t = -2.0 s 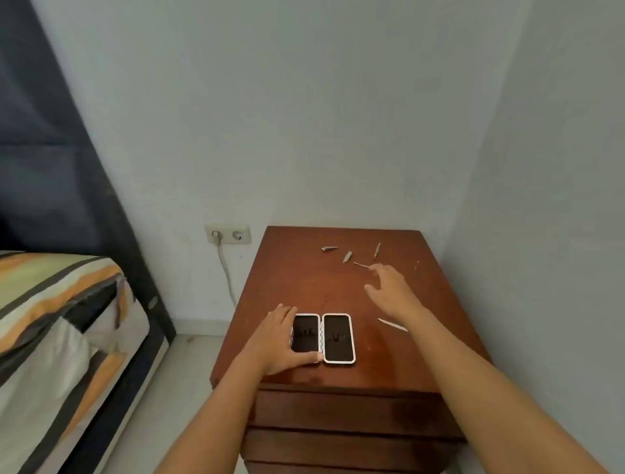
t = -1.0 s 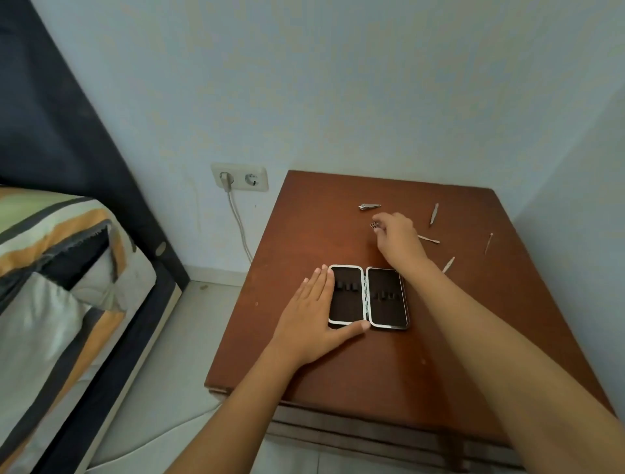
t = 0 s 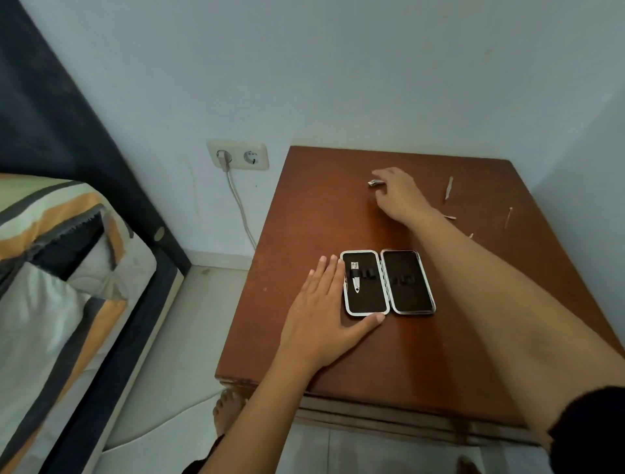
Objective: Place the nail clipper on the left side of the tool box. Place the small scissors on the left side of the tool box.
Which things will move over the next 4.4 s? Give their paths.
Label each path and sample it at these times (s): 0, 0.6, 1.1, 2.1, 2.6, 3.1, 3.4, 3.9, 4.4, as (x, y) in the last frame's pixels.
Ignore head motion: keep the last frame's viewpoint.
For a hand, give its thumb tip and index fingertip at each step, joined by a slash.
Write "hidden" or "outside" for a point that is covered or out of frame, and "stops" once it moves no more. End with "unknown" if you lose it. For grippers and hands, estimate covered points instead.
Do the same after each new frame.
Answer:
slanted silver nail clipper: (377, 183) (366, 230) (371, 277) stops
small silver scissors: (467, 254) (467, 254) (467, 254) (462, 251) (451, 253) (394, 310) (389, 313) (370, 300) (366, 293)
left hand: (383, 315)/(342, 251) (382, 315)/(341, 251) (383, 316)/(342, 252) (383, 317)/(342, 253) (381, 316)/(342, 253) (375, 324)/(345, 268) (370, 321)/(347, 273) (366, 325)/(347, 274) (369, 329)/(347, 273)
right hand: (382, 190)/(374, 173) (358, 218)/(358, 212) (360, 261)/(366, 257) (457, 255)/(462, 261) (466, 252)/(460, 259) (410, 310)/(410, 321) (407, 315)/(409, 318) (387, 316)/(381, 307) (406, 295)/(394, 282)

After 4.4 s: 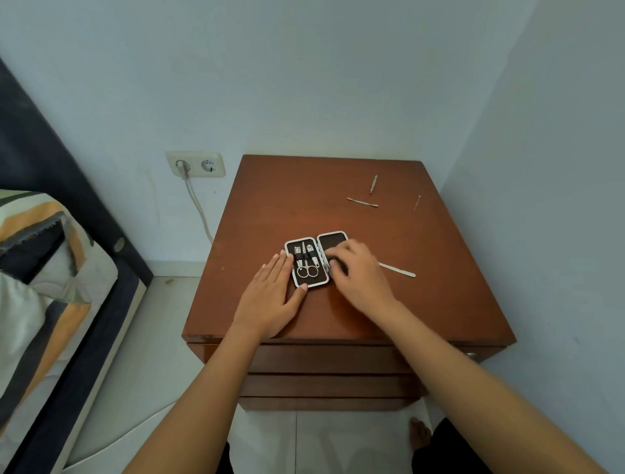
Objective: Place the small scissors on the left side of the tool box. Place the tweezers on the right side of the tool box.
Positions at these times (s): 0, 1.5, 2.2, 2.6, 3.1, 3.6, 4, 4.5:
silver tweezers: (373, 184) (382, 200) (346, 260) (348, 269) (339, 262) (337, 251) stops
right hand: (335, 260)/(326, 253) (387, 203)/(385, 202) (354, 258)/(360, 260) (355, 270)/(351, 275) (344, 271)/(343, 264) (340, 279)/(344, 262) (341, 280)/(343, 260) (343, 283)/(348, 269)

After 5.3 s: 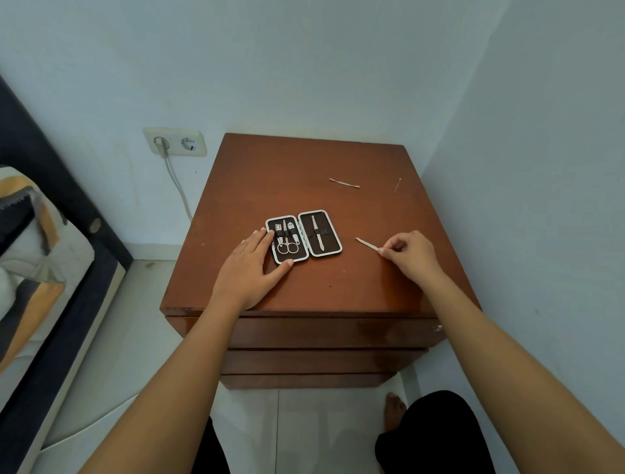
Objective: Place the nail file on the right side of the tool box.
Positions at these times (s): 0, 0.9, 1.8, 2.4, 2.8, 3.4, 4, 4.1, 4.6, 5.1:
flat silver nail file: (371, 245) (318, 249) (309, 235) stops
slim silver cuticle pusher: (344, 183) (344, 183) (344, 183) (340, 181) (350, 220) (360, 245) (333, 247) (336, 246) (335, 243) (327, 229)
right hand: (378, 251)/(381, 253) (327, 254)/(323, 254) (314, 251)/(317, 237) (340, 198)/(349, 183) (358, 236)/(359, 220) (372, 251)/(373, 252) (349, 251)/(344, 255) (351, 251)/(346, 257) (346, 246)/(340, 250) (325, 249)/(331, 231)

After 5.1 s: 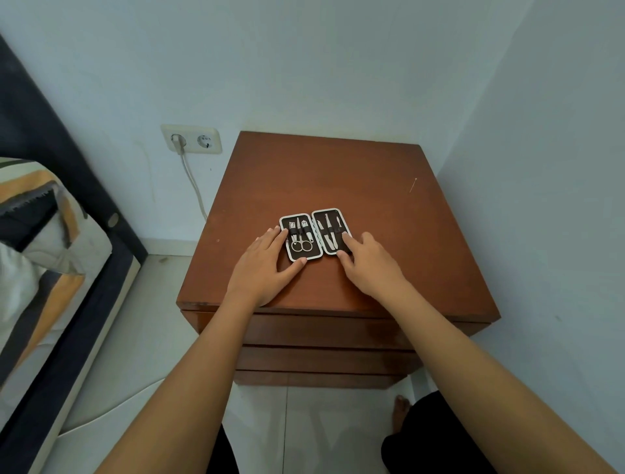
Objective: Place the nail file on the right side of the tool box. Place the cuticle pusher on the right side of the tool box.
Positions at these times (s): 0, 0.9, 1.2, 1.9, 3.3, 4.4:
thin metal ear pick: (413, 184) (404, 191) (390, 234) (383, 252) (337, 238) (337, 233)
right hand: (340, 248)/(345, 230) (385, 210)/(399, 195) (387, 258)/(385, 238) (394, 252)/(391, 257) (340, 252)/(342, 235) (339, 252)/(345, 230)

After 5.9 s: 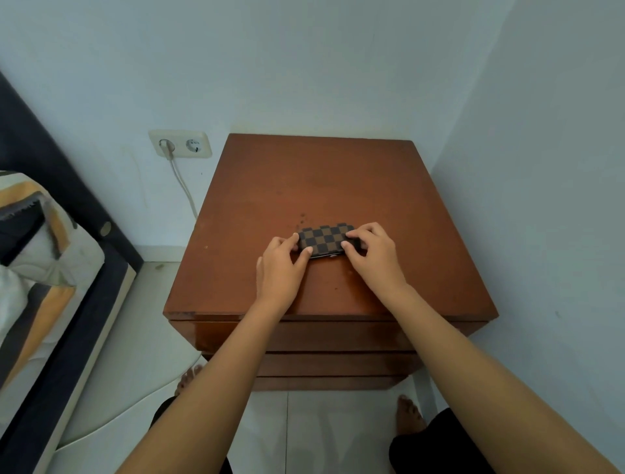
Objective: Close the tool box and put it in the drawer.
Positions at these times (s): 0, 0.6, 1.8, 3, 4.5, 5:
checkered manicure case: (326, 240) (328, 242) (328, 242) (319, 240) (329, 354) (326, 327)
brown wooden drawer: (327, 336) (327, 336) outside (333, 467) (333, 467) (337, 463)
left hand: (307, 243)/(295, 229) (172, 293)/(152, 281) outside (283, 270)/(266, 236) (296, 471)/(287, 410) outside/(283, 471)
right hand: (346, 240)/(348, 233) (491, 307)/(501, 295) outside/(563, 471) (307, 259)/(308, 221) outside/(336, 430) outside

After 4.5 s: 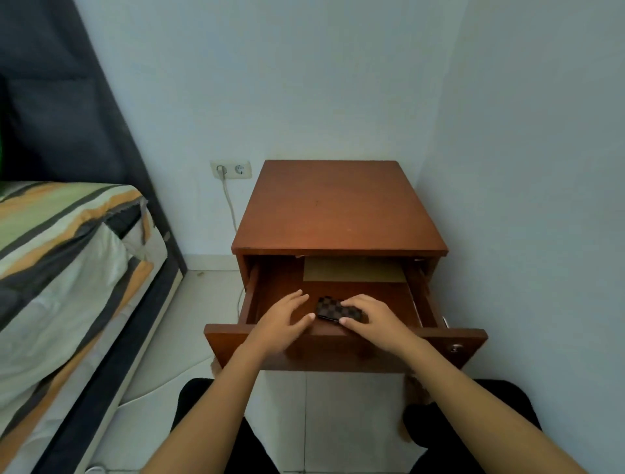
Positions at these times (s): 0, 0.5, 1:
checkered manicure case: (339, 311) (336, 296) (336, 296)
brown wooden drawer: (344, 351) (342, 348) (339, 308)
left hand: (314, 313)/(308, 290) (304, 333)/(306, 318) (305, 290)/(306, 278)
right hand: (340, 318)/(338, 301) (354, 333)/(347, 325) (351, 292)/(346, 285)

